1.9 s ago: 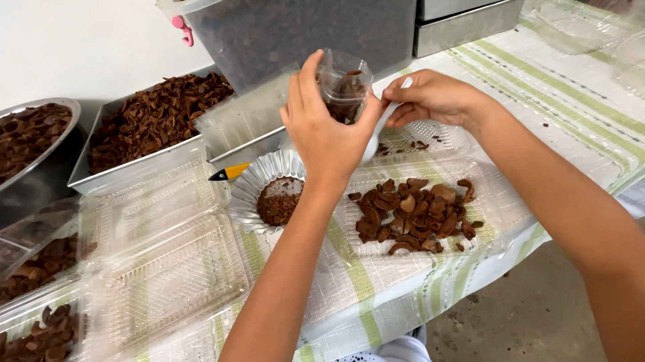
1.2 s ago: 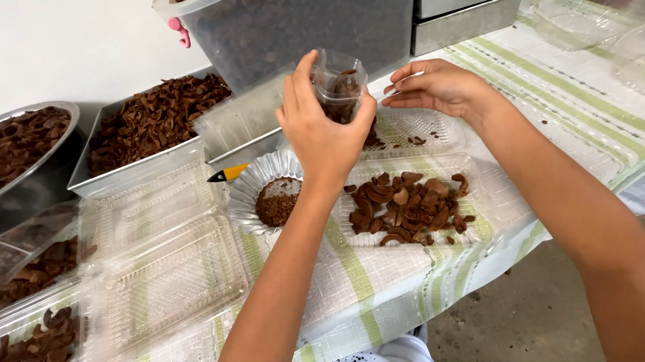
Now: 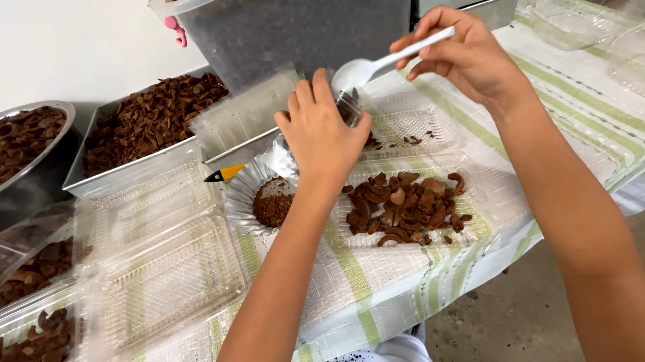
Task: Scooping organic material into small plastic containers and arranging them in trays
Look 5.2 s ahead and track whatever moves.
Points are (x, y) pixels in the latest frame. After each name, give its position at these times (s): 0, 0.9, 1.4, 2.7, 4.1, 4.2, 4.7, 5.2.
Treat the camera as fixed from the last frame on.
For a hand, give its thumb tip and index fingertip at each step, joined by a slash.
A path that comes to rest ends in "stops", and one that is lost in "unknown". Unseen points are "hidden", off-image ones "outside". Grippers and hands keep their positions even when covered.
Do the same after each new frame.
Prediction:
white plastic spoon: (385, 61) (381, 94) (381, 91) (378, 100) (391, 110) (386, 113) (367, 119) (391, 68)
clear zip pouch full of brown pieces: (341, 108) (327, 94) (326, 93) (329, 94) (326, 93) stops
clear clamshell tray with brown pieces: (405, 178) (405, 178) (405, 178) (405, 178) (392, 188) stops
left hand: (366, 113)/(321, 73) (353, 87)/(304, 55) (352, 89)/(305, 55) (354, 92)/(307, 57) (354, 88)/(304, 54) (353, 88)/(302, 57) (351, 86)/(303, 58) (349, 87)/(300, 53)
right hand: (416, 55)/(420, 42) (377, 88)/(368, 96) (381, 87)/(369, 96) (367, 104)/(360, 106) (376, 78)/(386, 92) (374, 82)/(382, 93) (370, 91)/(367, 108) (417, 31)/(403, 47)

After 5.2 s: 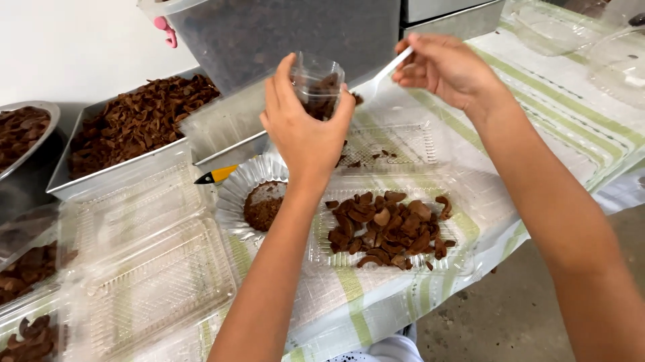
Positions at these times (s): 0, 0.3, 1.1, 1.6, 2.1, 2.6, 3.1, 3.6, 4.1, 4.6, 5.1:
white plastic spoon: (384, 73) (400, 54) (438, 61) (377, 75) (401, 82) (407, 95) (377, 115) (372, 122) (409, 55) (384, 46) (365, 110)
clear zip pouch full of brown pieces: (317, 95) (332, 101) (327, 95) (321, 97) (325, 117) (326, 124) (323, 124) (324, 123) (341, 127) (319, 122) (314, 122)
left hand: (344, 91)/(295, 58) (357, 105)/(314, 65) (352, 95)/(306, 56) (343, 82)/(311, 52) (346, 112)/(317, 81) (346, 117)/(321, 84) (340, 120)/(318, 88) (342, 119)/(318, 86) (365, 129)/(325, 87) (342, 120)/(302, 92) (334, 117)/(299, 93)
right hand: (409, 38)/(396, 53) (440, 3)/(422, 22) outside/(452, 24) (403, 47)/(386, 64) (423, 32)/(409, 55) (421, 45)/(409, 58) (389, 67)/(384, 87) (388, 88)/(373, 100) (456, 11)/(428, 18) (440, 1)/(411, 16) (374, 81)/(360, 97)

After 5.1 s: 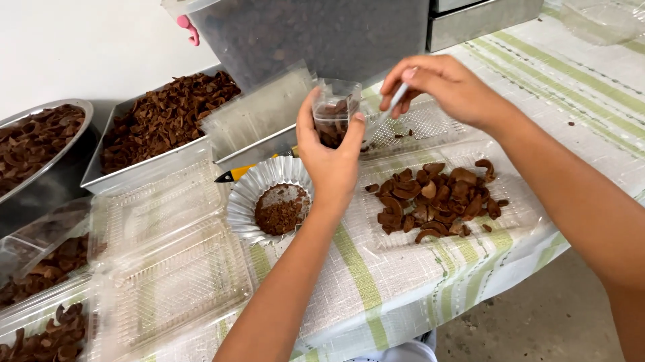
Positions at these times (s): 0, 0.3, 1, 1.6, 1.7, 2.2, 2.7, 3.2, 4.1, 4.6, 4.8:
white plastic spoon: (390, 107) (439, 76) (396, 117) (381, 94) (381, 98) (380, 103) (380, 109) (388, 125) (391, 120) (399, 109) (417, 77)
clear zip pouch full of brown pieces: (335, 120) (341, 120) (342, 125) (340, 125) (341, 125) (340, 127) (340, 127) (340, 127) (345, 125) (349, 124) (357, 126)
clear clamshell tray with brown pieces: (431, 174) (431, 174) (433, 176) (434, 172) (435, 172) (432, 173) (430, 173) (431, 174) (438, 176) (441, 172) (438, 152)
left hand: (356, 115)/(320, 90) (364, 118)/(328, 89) (369, 121)/(316, 90) (367, 120)/(313, 97) (366, 119)/(314, 97) (365, 120)/(315, 101) (365, 121)/(314, 100) (366, 120)/(316, 102) (367, 121)/(327, 101) (373, 122)/(341, 102) (384, 126)/(341, 105)
right hand: (400, 76)/(385, 94) (450, 13)/(432, 45) (400, 85)/(383, 113) (374, 92)/(376, 105) (372, 97)/(376, 109) (368, 102)/(377, 116) (362, 105)/(370, 120) (366, 94)/(374, 113) (404, 78)/(396, 97) (411, 71)/(406, 87) (443, 25)/(433, 47)

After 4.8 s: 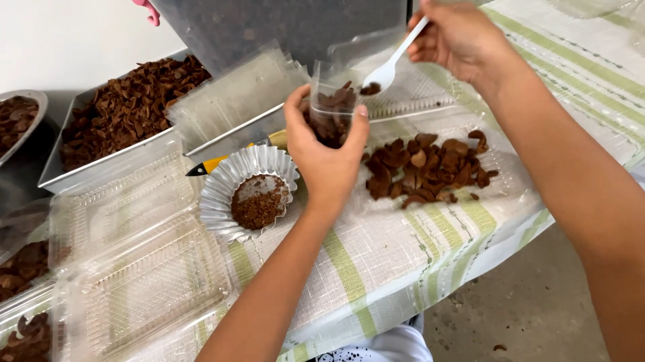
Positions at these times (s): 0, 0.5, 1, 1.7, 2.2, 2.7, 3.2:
white plastic spoon: (396, 56) (376, 32) (503, 62) (377, 57) (384, 76) (387, 77) outside
clear zip pouch full of brown pieces: (333, 111) (339, 111) (329, 110) (329, 109) (335, 109) (338, 110) (347, 112)
left hand: (361, 109)/(314, 87) (366, 113)/(317, 91) (355, 107)/(312, 92) (354, 104)/(313, 90) (361, 108)/(321, 92) (366, 107)/(328, 95) (375, 118)/(324, 81)
right hand: outside/(411, 23) outside/(455, 25) outside/(450, 9) (397, 3)/(388, 29) (397, 23)/(390, 51) (398, 27)/(390, 55) outside

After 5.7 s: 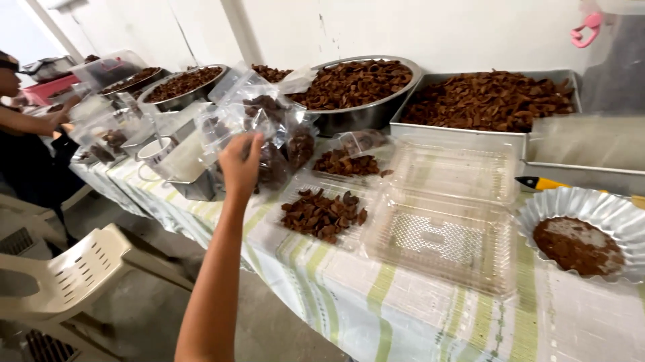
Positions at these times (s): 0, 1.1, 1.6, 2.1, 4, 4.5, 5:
left hand: (263, 136)/(264, 137) (260, 141)/(244, 118) (403, 136)/(408, 106) (617, 156)/(604, 150) outside outside outside

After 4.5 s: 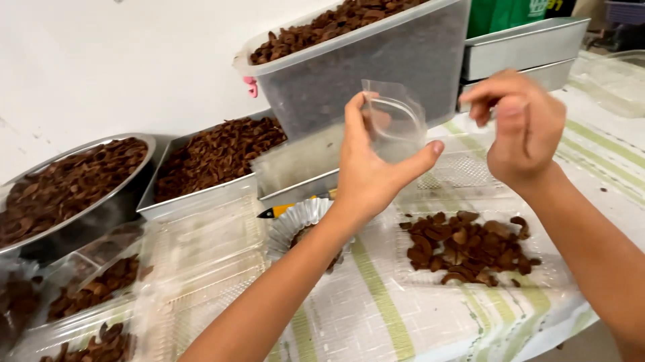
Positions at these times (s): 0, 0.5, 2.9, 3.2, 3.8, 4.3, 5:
white plastic spoon: hidden (478, 123) (492, 97) (484, 96) (535, 258) (496, 258) (469, 262)
clear zip pouch: (393, 126) (416, 151) (362, 257) (356, 259) (405, 246) (369, 237) (373, 237)
left hand: (434, 144)/(376, 99) (446, 182)/(417, 115) (359, 229)/(380, 225) (351, 230)/(376, 216) (429, 289)/(408, 193) (411, 260)/(380, 189) (420, 266)/(391, 194)
right hand: (509, 101)/(467, 101) (542, 98)/(488, 107) (524, 60)/(510, 63) (527, 43)/(504, 67) (559, 281)/(562, 256) (521, 288)/(514, 277) (505, 290)/(497, 277)

